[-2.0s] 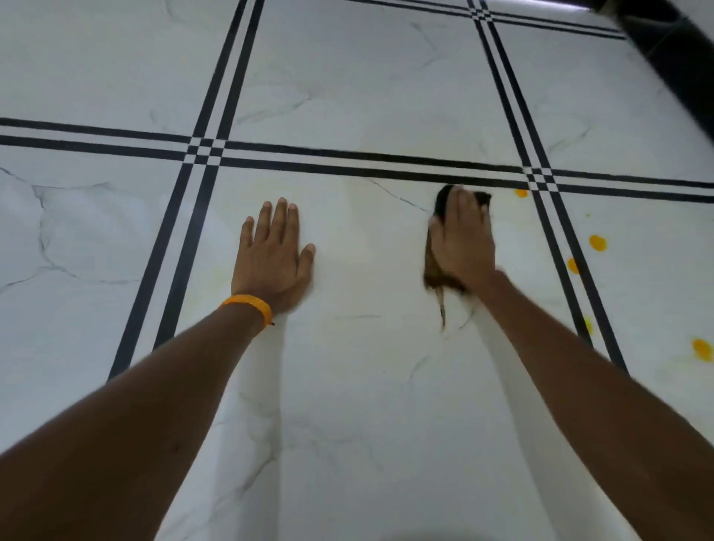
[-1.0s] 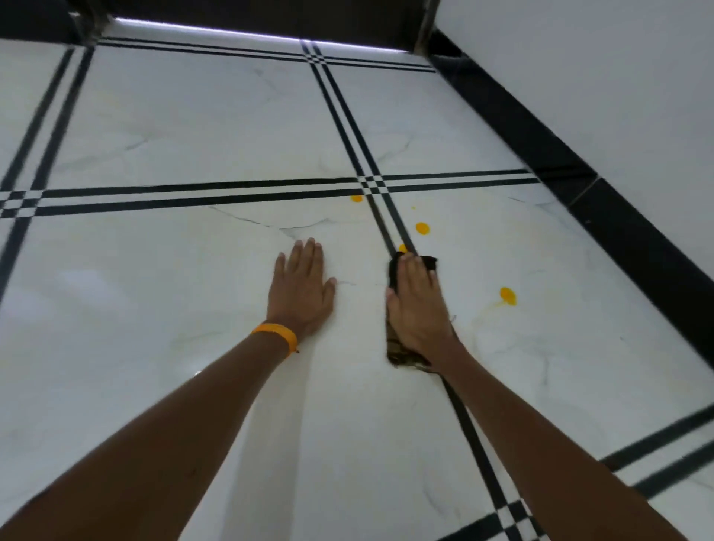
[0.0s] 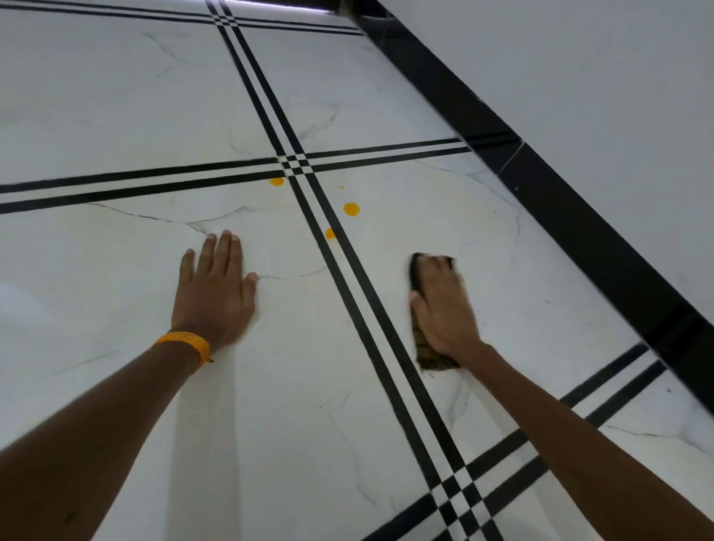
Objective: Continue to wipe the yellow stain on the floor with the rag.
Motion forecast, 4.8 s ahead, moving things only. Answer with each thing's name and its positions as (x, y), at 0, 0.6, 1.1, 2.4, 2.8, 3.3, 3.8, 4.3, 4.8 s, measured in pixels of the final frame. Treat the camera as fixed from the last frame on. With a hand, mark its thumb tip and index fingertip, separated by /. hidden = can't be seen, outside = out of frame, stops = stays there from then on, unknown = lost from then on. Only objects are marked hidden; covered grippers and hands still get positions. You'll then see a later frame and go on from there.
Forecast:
yellow and dark plaid rag: (431, 312) (435, 294) (404, 223) (318, 175) (334, 186) (335, 227) (261, 220) (193, 248) (212, 293)
left hand: (249, 274)/(231, 242) (250, 268)/(233, 232) (244, 240)/(219, 208) (240, 232)/(219, 200) (241, 232)/(217, 200) (239, 234)/(217, 201) (133, 266)/(110, 228) (124, 269)/(108, 228) (126, 267)/(111, 230)
right hand: (417, 292)/(426, 262) (424, 271)/(437, 248) (393, 201)/(409, 191) (305, 162)/(317, 146) (317, 165)/(331, 144) (320, 207)/(338, 184) (247, 199)/(264, 172) (169, 227)/(179, 192) (183, 279)/(186, 240)

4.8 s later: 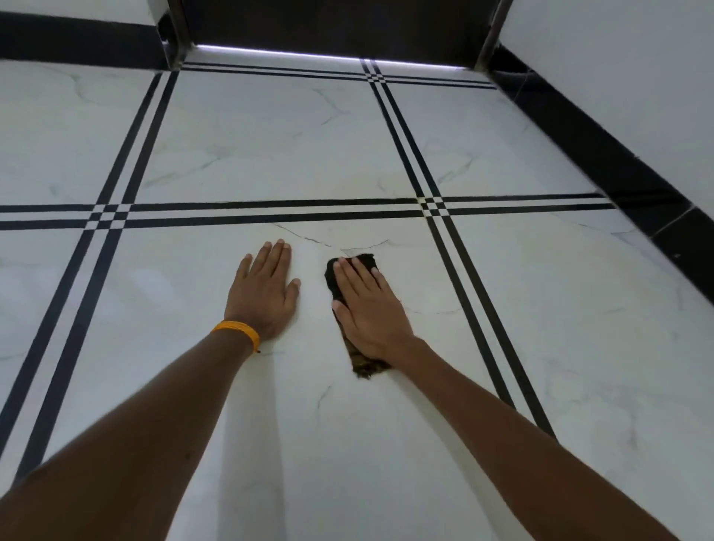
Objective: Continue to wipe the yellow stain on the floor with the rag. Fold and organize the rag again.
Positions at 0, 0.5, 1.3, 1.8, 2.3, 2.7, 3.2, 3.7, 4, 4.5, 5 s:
yellow and dark plaid rag: (357, 316) (388, 325) (385, 279) (327, 309) (417, 263) (381, 231) (416, 227) (427, 248) (397, 279) (404, 269) (407, 232)
left hand: (296, 281)/(284, 248) (310, 290)/(298, 278) (376, 208)/(362, 227) (437, 199)/(424, 215) (334, 205)/(327, 226) (375, 64)/(403, 114) (355, 148)/(381, 225) (309, 150)/(336, 175) (359, 178)/(331, 173) (355, 201)/(355, 187) (354, 188)/(338, 199)
right hand: (339, 299)/(342, 265) (384, 307)/(400, 303) (400, 236)/(416, 223) (385, 261)/(362, 211) (446, 181)/(438, 195) (538, 140)/(400, 191) (419, 161)/(380, 173) (440, 200)/(419, 212) (464, 222)/(444, 222) (475, 240)/(459, 216) (491, 180)/(485, 192)

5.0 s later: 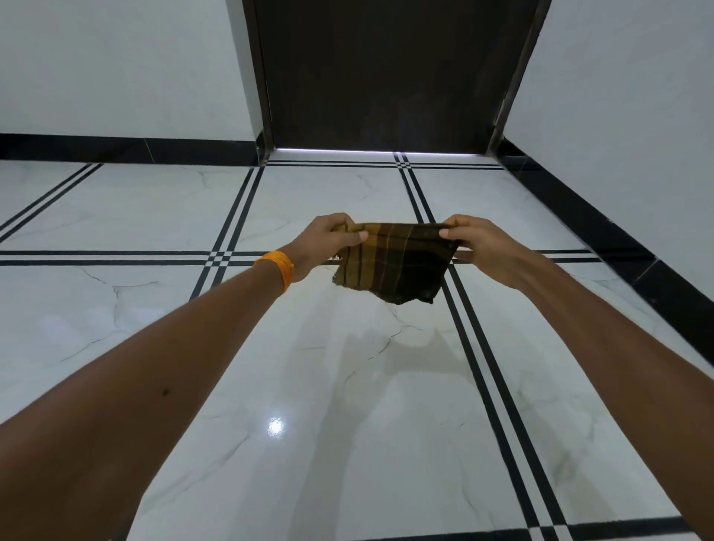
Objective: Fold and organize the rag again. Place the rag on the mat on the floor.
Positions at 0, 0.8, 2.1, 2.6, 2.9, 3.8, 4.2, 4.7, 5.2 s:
yellow and dark plaid rag: (395, 260) (399, 259) (414, 214) (408, 238) (400, 230) (398, 230) outside hidden hidden
left hand: (366, 237)/(358, 242) (367, 247)/(356, 224) (357, 189)/(374, 187) (332, 204)/(351, 209) (336, 197)/(360, 204) (373, 170)/(402, 217) outside unknown
right hand: (440, 233)/(437, 239) (427, 250)/(420, 231) (463, 212)/(464, 195) (465, 227)/(467, 222) (468, 225)/(451, 229) (411, 198)/(390, 187) outside unknown

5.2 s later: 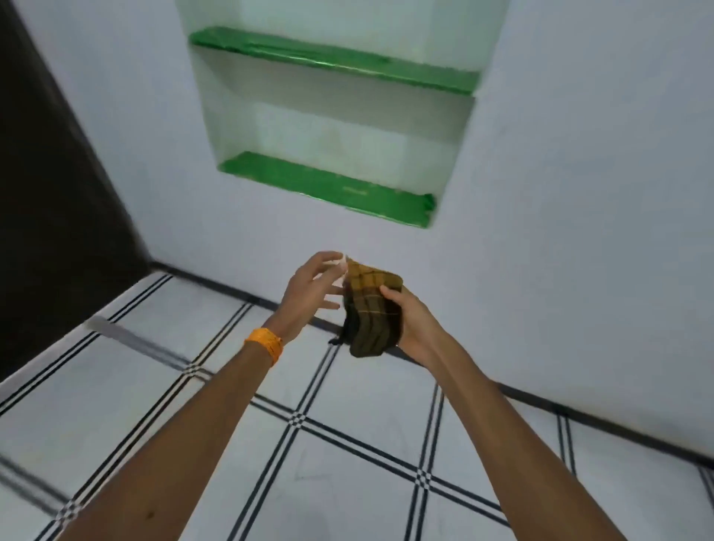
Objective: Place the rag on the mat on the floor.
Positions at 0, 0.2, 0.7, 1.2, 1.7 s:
yellow and dark plaid rag: (370, 309) (531, 377) outside hidden hidden
left hand: (344, 264)/(347, 260) (499, 330)/(500, 337) outside unknown
right hand: (381, 289)/(368, 284) (554, 362)/(534, 349) outside unknown

